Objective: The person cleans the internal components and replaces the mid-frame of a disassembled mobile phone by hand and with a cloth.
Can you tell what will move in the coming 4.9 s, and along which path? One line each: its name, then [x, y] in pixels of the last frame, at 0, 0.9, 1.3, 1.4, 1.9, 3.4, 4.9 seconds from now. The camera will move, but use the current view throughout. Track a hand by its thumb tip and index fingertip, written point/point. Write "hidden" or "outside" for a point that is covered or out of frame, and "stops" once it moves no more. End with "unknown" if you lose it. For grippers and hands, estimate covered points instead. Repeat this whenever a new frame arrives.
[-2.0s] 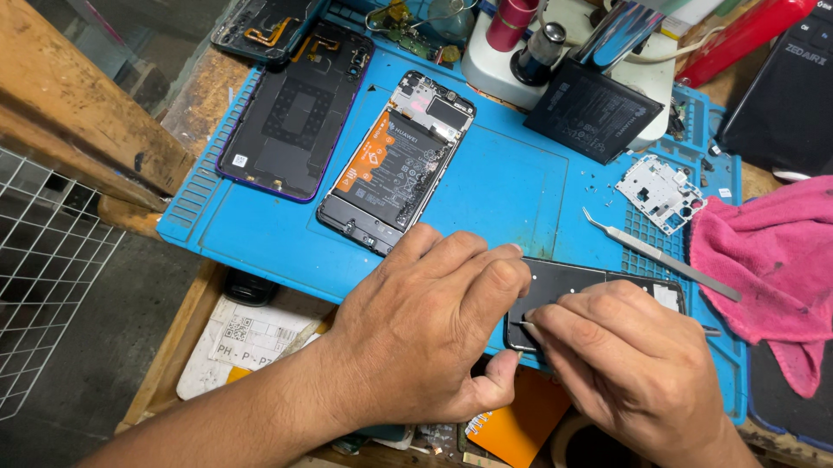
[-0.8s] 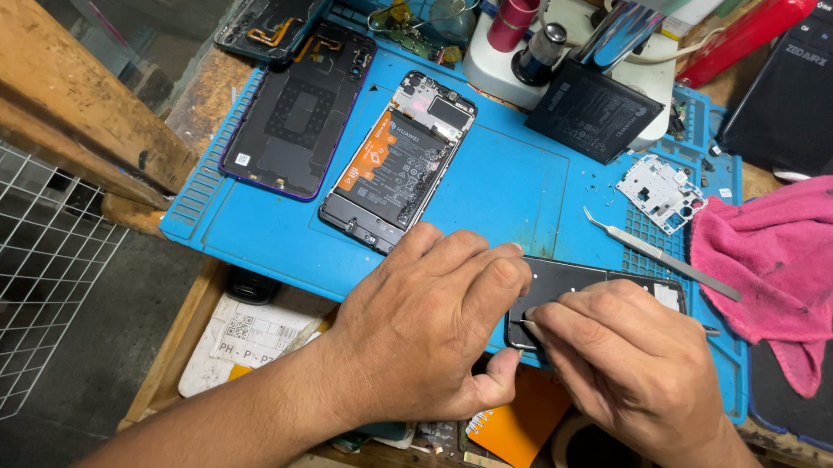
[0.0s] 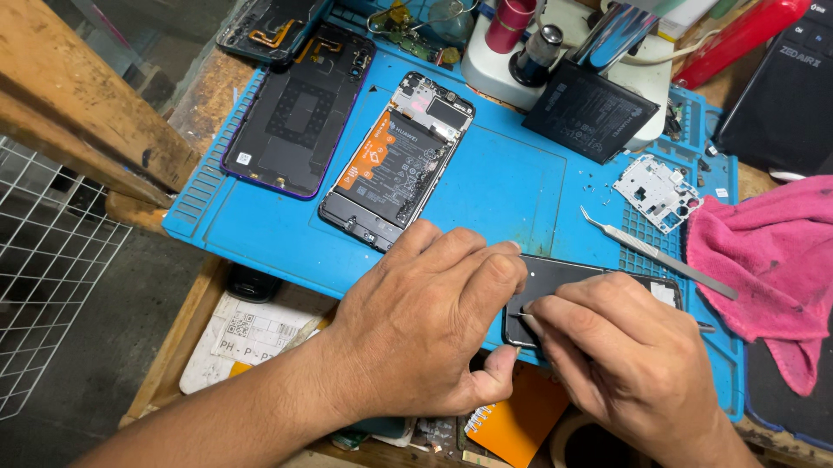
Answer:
left hand: [502, 352]/[514, 270] [501, 353]/[515, 272] [499, 354]/[513, 274] [501, 353]/[515, 275] [498, 356]/[510, 279] [498, 356]/[506, 282] [498, 356]/[504, 284]
right hand: [536, 328]/[542, 306] [543, 357]/[533, 321] [541, 356]/[537, 325] [539, 329]/[546, 310] [537, 329]/[540, 305] [533, 339]/[534, 312] [535, 322]/[544, 297]

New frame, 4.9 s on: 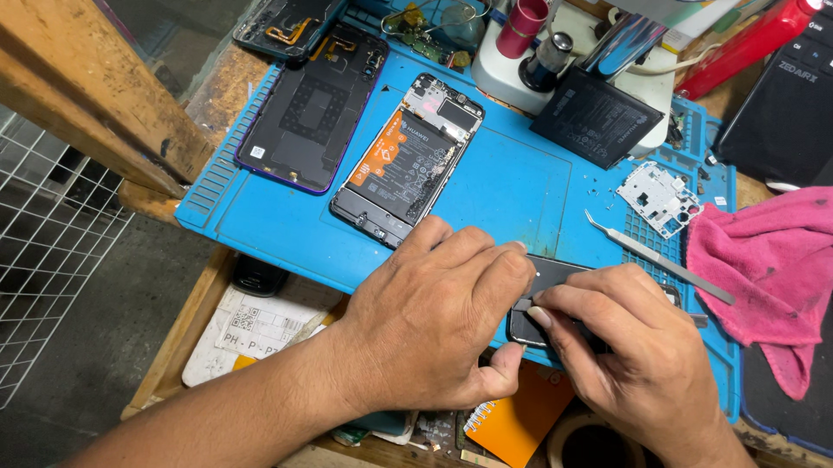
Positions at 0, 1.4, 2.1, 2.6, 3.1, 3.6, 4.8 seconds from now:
black phone mid-frame with white patch: [594, 306] [594, 307] [594, 307] [592, 308] [602, 312] [597, 336] [575, 349]
metal craft knife: [610, 316] [615, 318] [611, 324] [609, 329] [673, 362] [738, 396] [648, 287]
left hand: [507, 352]/[515, 281] [506, 348]/[516, 274] [506, 348]/[515, 276] [502, 350]/[515, 280] [505, 346]/[517, 276] [570, 439]/[543, 291] [543, 384]/[531, 285]
right hand: [542, 321]/[553, 296] [541, 322]/[547, 298] [535, 341]/[538, 314] [555, 365]/[536, 329] [592, 363]/[608, 292] [573, 362]/[649, 338] [554, 255]/[567, 248]

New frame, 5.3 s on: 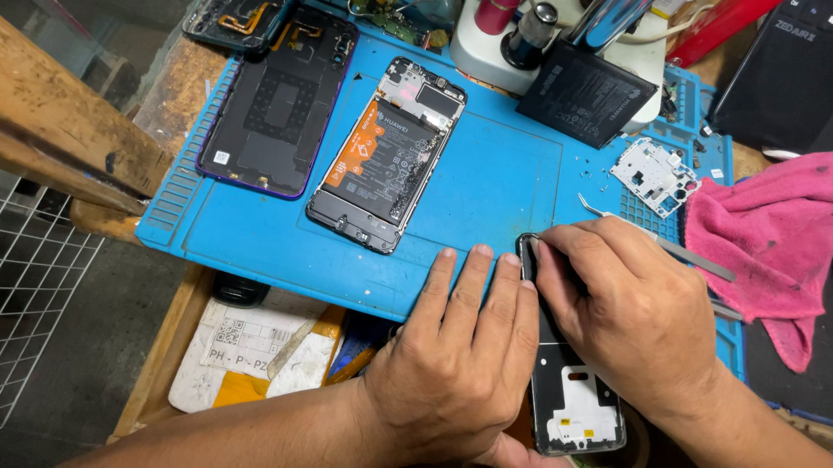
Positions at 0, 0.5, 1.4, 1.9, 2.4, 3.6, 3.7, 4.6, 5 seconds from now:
black phone mid-frame with white patch: [566, 344] [564, 344] [577, 358] [582, 351] [569, 339] [566, 341] [565, 341] [561, 341] [567, 349]
metal craft knife: [635, 276] [632, 275] [650, 261] [660, 254] [648, 258] [644, 253] [644, 260] [659, 406] [670, 279]
left hand: [530, 371]/[517, 283] [525, 365]/[516, 283] outside/[540, 291] outside/[504, 306] outside/[490, 303] [546, 466]/[490, 298] [546, 467]/[491, 299] [542, 467]/[523, 279] outside/[529, 280]
right hand: [539, 251]/[551, 241] [537, 245]/[550, 239] [626, 293]/[615, 270] [568, 249]/[568, 226] [545, 243]/[555, 233] [547, 255]/[546, 236] [545, 268]/[541, 246] [560, 432]/[545, 392] [587, 286]/[582, 260]

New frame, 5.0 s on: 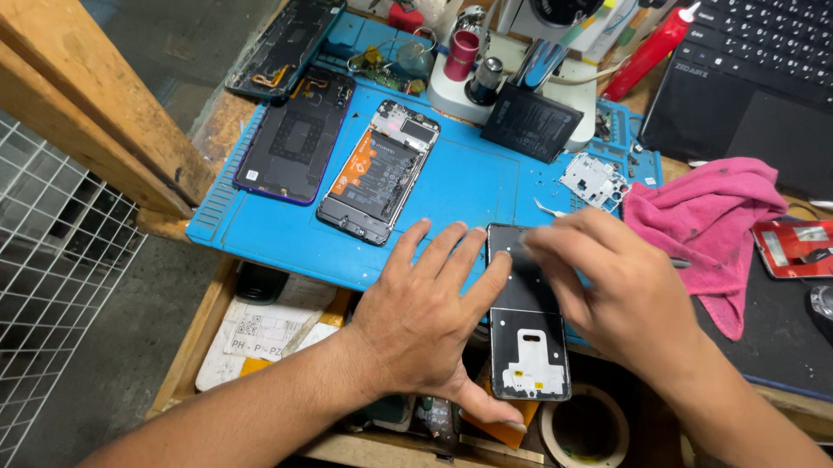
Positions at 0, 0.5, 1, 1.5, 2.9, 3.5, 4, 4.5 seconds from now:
black phone mid-frame with white patch: [527, 311] [526, 309] [527, 312] [522, 308] [605, 271] [549, 281] [524, 265] [526, 263]
metal craft knife: [601, 250] [584, 238] [590, 266] [598, 363] [700, 320] [693, 299] [557, 255] [550, 252]
left hand: [517, 424]/[494, 256] [515, 418]/[467, 280] [515, 417]/[476, 262] [506, 416]/[493, 255] [585, 320]/[579, 229] [539, 345]/[520, 241] [483, 324]/[458, 271] [477, 304]/[453, 275]
right hand: [542, 262]/[534, 240] [507, 234]/[508, 224] [513, 285]/[507, 263] [533, 416]/[505, 370] [657, 285]/[664, 275] [637, 283]/[642, 268] [490, 248]/[500, 236] [481, 253]/[496, 247]

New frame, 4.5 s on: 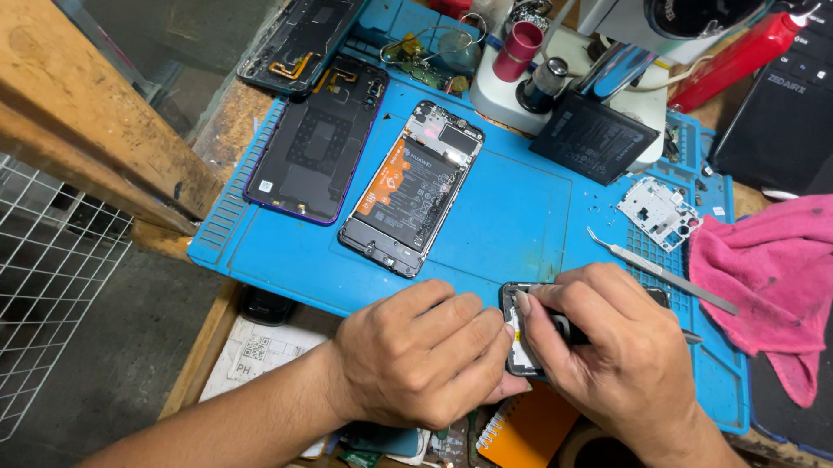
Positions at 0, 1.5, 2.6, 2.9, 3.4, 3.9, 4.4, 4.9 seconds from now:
metal craft knife: [607, 313] [602, 317] [599, 316] [602, 317] [623, 297] [648, 284] [620, 281] [624, 286]
left hand: [517, 371]/[492, 334] [509, 367]/[489, 334] [511, 372]/[486, 335] [511, 374]/[484, 336] [532, 405]/[495, 308] [529, 398]/[485, 307] [511, 299]/[505, 287] [509, 297]/[484, 302]
right hand: [522, 302]/[541, 298] [520, 300]/[530, 288] [518, 304]/[528, 289] [520, 306]/[528, 288] [575, 286]/[579, 269] [599, 274]/[590, 237] [560, 274]/[567, 259] [563, 279]/[566, 261]

